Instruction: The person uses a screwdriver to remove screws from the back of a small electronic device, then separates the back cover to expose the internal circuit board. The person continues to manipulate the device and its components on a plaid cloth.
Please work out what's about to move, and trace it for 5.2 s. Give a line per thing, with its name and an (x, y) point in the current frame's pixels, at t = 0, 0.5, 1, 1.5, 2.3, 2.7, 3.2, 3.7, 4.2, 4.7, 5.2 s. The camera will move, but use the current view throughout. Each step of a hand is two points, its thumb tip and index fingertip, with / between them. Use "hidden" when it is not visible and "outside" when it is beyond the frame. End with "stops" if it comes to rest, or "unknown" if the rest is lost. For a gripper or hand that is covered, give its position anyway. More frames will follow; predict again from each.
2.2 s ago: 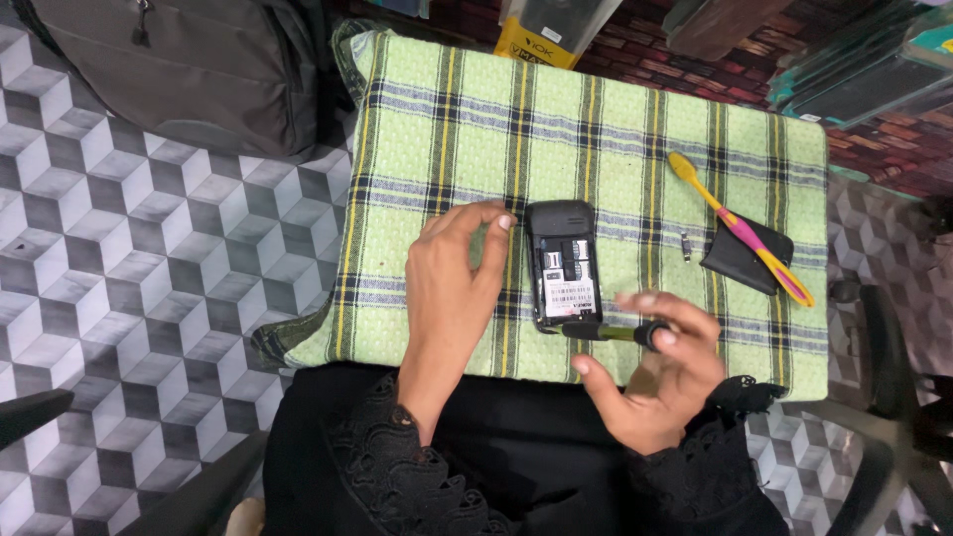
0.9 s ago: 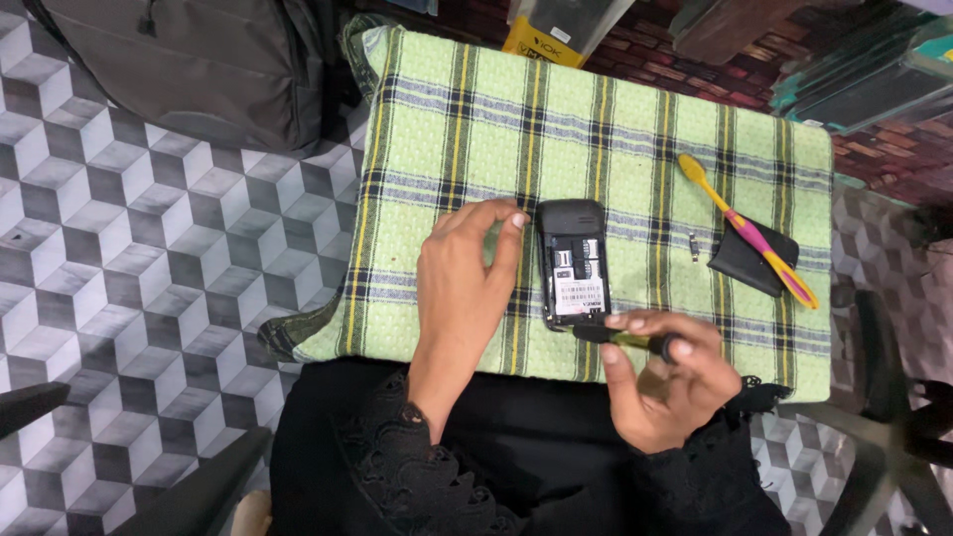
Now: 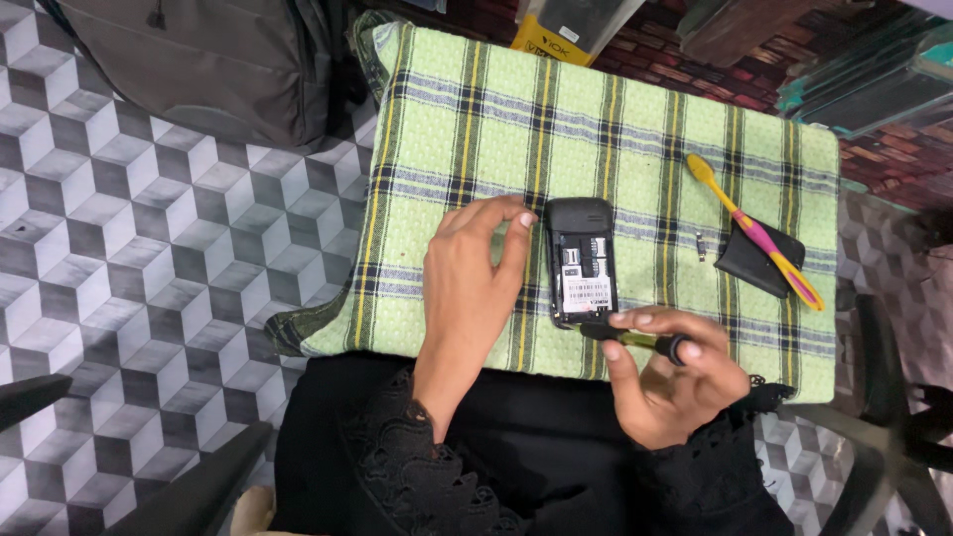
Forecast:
black and green screwdriver: (631, 338) (635, 335) (634, 334) (662, 340) (692, 321) (685, 315) (655, 315) (645, 324) (629, 337) (632, 332) (635, 318)
left hand: (522, 217)/(523, 214) (520, 218)/(521, 215) (522, 218)/(522, 216) (537, 225)/(537, 221) (503, 233)/(515, 224) (518, 242)/(521, 233) (541, 221)/(521, 229) (512, 222)/(521, 208) (516, 225)/(524, 217) (519, 227)/(527, 219) (556, 315)/(566, 303)
right hand: (613, 347)/(687, 341) (621, 351)/(688, 344) (606, 346)/(676, 337) (643, 340)/(744, 354) (671, 324)/(795, 336) (661, 321)/(774, 326) (626, 326)/(721, 312) (621, 332)/(712, 323) (607, 349)/(676, 339) (614, 350)/(676, 339) (638, 328)/(706, 318)

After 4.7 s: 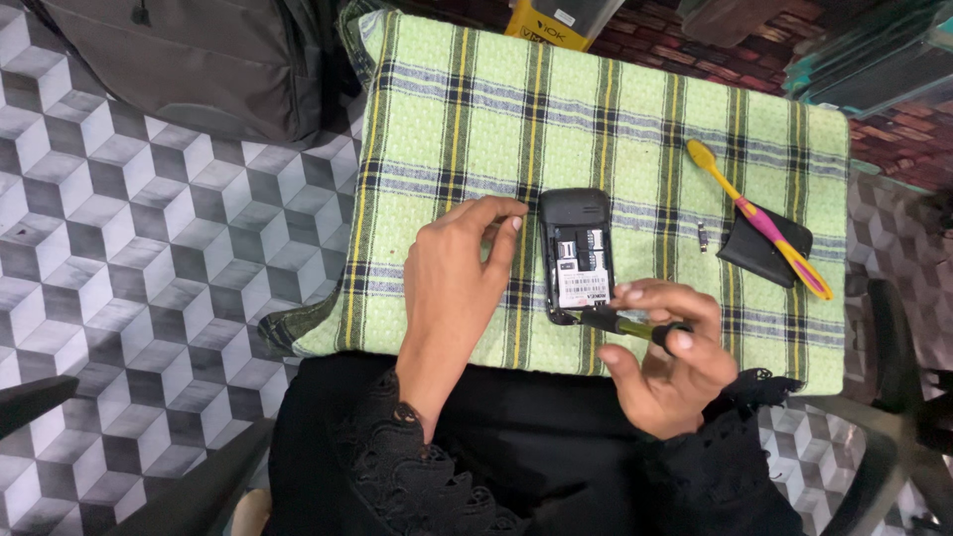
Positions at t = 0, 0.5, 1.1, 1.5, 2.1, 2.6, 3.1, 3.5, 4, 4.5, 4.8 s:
black and green screwdriver: (628, 326) (631, 311) (655, 322) (695, 315) (695, 312) (696, 314) (677, 308) (638, 312) (655, 317) (695, 314) (722, 314)
left hand: (511, 220)/(520, 211) (552, 309)/(562, 297) (552, 316)/(558, 305) (554, 308)/(553, 311) (548, 289)/(553, 288) (572, 316)/(574, 297) (529, 241)/(530, 234) (510, 220)/(509, 215) (545, 256)/(551, 243) (548, 288)/(552, 274) (494, 243)/(500, 234)
right hand: (611, 344)/(673, 332) (635, 321)/(704, 310) (650, 326)/(741, 335) (688, 321)/(801, 338) (690, 319)/(798, 331) (687, 319)/(800, 334) (677, 316)/(778, 316) (628, 324)/(704, 312) (652, 326)/(745, 318) (697, 321)/(801, 333) (723, 303)/(769, 266)

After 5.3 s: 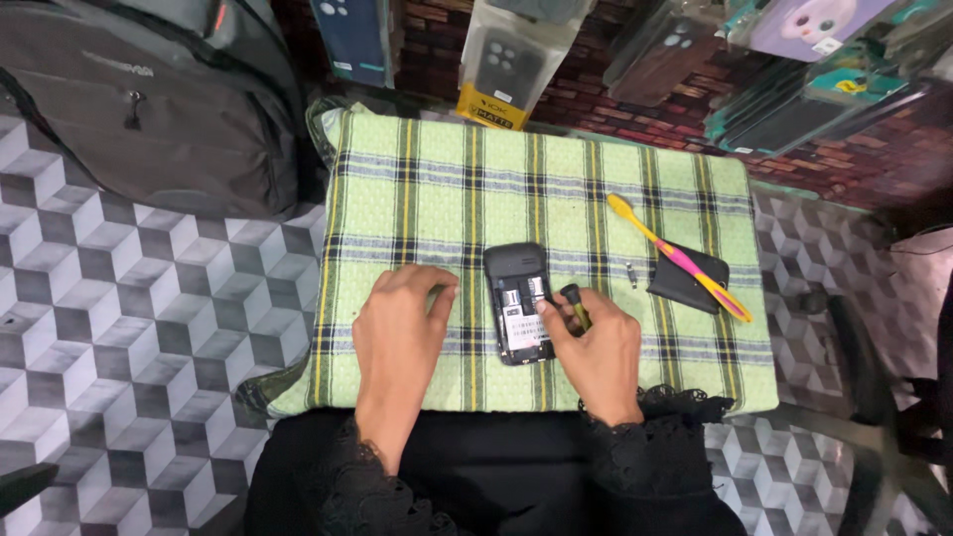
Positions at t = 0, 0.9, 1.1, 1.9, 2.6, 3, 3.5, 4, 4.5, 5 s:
black and green screwdriver: (576, 311) (620, 316) (643, 309) (714, 341) (674, 329) (568, 341) (670, 319) (666, 327) (647, 337) (643, 307)
phone body with blue circuit board: (521, 304) (507, 302) (517, 312) (515, 312) (515, 313) (524, 319) (524, 322) (530, 341) (537, 345) (531, 350)
black phone back housing with white label: (521, 304) (588, 293) (609, 277) (672, 337) (664, 318) (689, 318) stops
left hand: (448, 289)/(448, 284) (478, 275)/(530, 277) (496, 282)/(534, 285) (516, 287)/(527, 282) (507, 304)/(519, 277) (517, 304)/(518, 294) (518, 300)/(529, 283) (542, 316)/(547, 307) (551, 309)/(553, 293) (548, 319)/(549, 297)
right hand: (544, 304)/(563, 303) (595, 290)/(601, 286) (618, 284)/(627, 281) (699, 330)/(702, 313) (665, 323)/(667, 297) (539, 314)/(561, 273) (633, 306)/(722, 297) (635, 320)/(741, 328) (622, 328)/(692, 315) (629, 299)/(705, 311)

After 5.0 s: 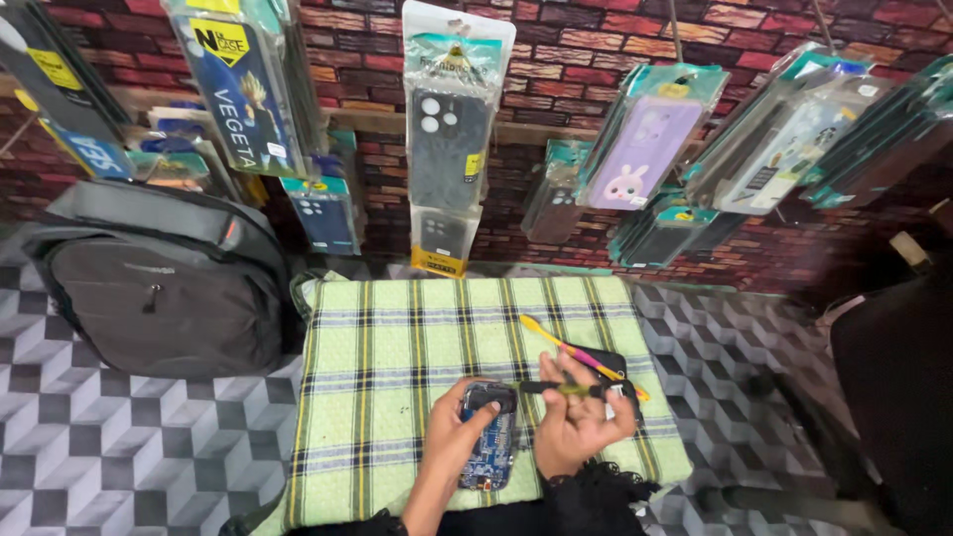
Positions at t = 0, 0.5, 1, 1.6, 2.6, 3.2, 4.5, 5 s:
black and green screwdriver: (563, 389) (550, 379) (546, 381) (533, 383) (526, 356) stops
phone body with blue circuit board: (488, 435) (495, 410) stops
left hand: (498, 406)/(498, 387) (503, 384)/(506, 358) (501, 383)/(505, 356) stops
right hand: (553, 383)/(606, 387) (540, 375)/(583, 390) (534, 380)/(575, 395) (514, 385)/(566, 399) (523, 365)/(563, 354) (523, 368)/(561, 359) (519, 371)/(564, 364) (509, 378)/(554, 369)

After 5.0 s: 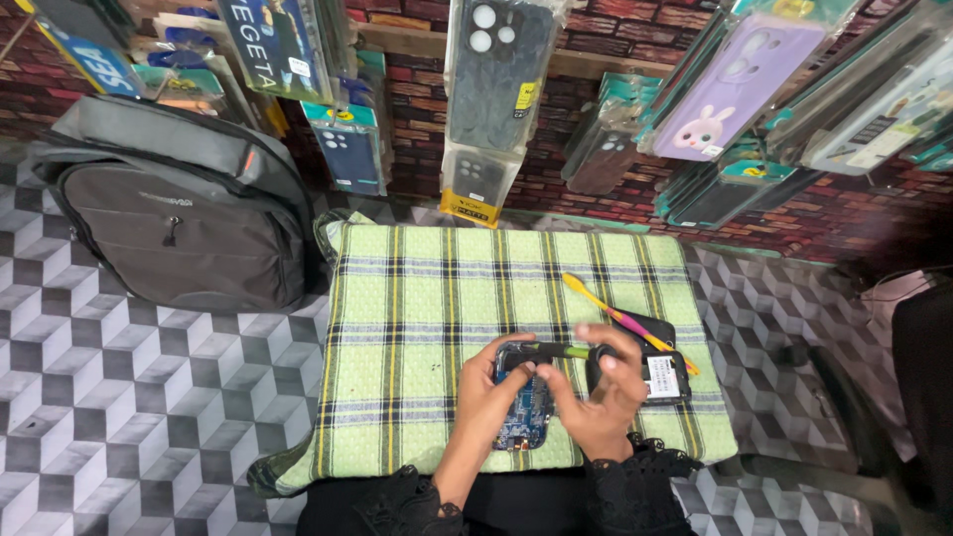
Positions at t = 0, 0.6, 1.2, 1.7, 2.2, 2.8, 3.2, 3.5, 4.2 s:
black and green screwdriver: (567, 351) (576, 355) (577, 354) (577, 352) (582, 350) (585, 349) (597, 346) (595, 344) (579, 348)
left hand: (531, 366)/(534, 338) (533, 366)/(536, 338) (534, 365)/(535, 337) (533, 366)/(535, 338) (532, 362)/(533, 335) (521, 344)/(536, 343) (478, 334)/(508, 331) (462, 337)/(499, 333) (530, 360)/(529, 332)
right hand: (546, 367)/(603, 361) (565, 362)/(621, 359) (576, 364)/(622, 357) (573, 356)/(618, 348) (568, 357)/(625, 346) (569, 356)/(635, 340) (580, 351)/(648, 341) (576, 351)/(643, 343) (566, 357)/(627, 342)

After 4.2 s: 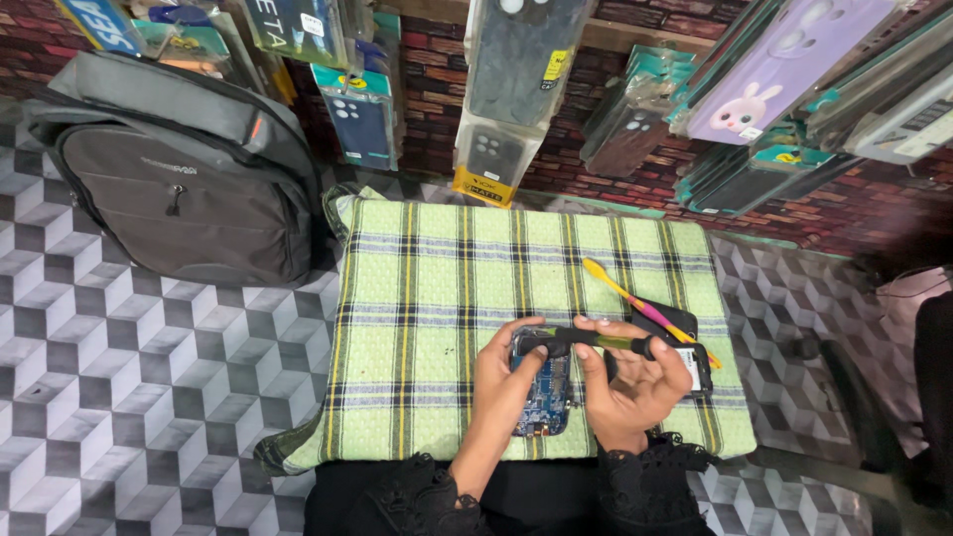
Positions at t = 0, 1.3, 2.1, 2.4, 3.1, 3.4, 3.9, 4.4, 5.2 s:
black and green screwdriver: (599, 339) (577, 345) stops
right hand: (583, 348)/(651, 336) (557, 360)/(614, 352) (581, 352)/(628, 348) (585, 353)/(630, 349) (566, 360)/(622, 350) (563, 360)/(619, 351) (581, 351)/(629, 347) (573, 353)/(622, 347) (561, 360)/(622, 350)

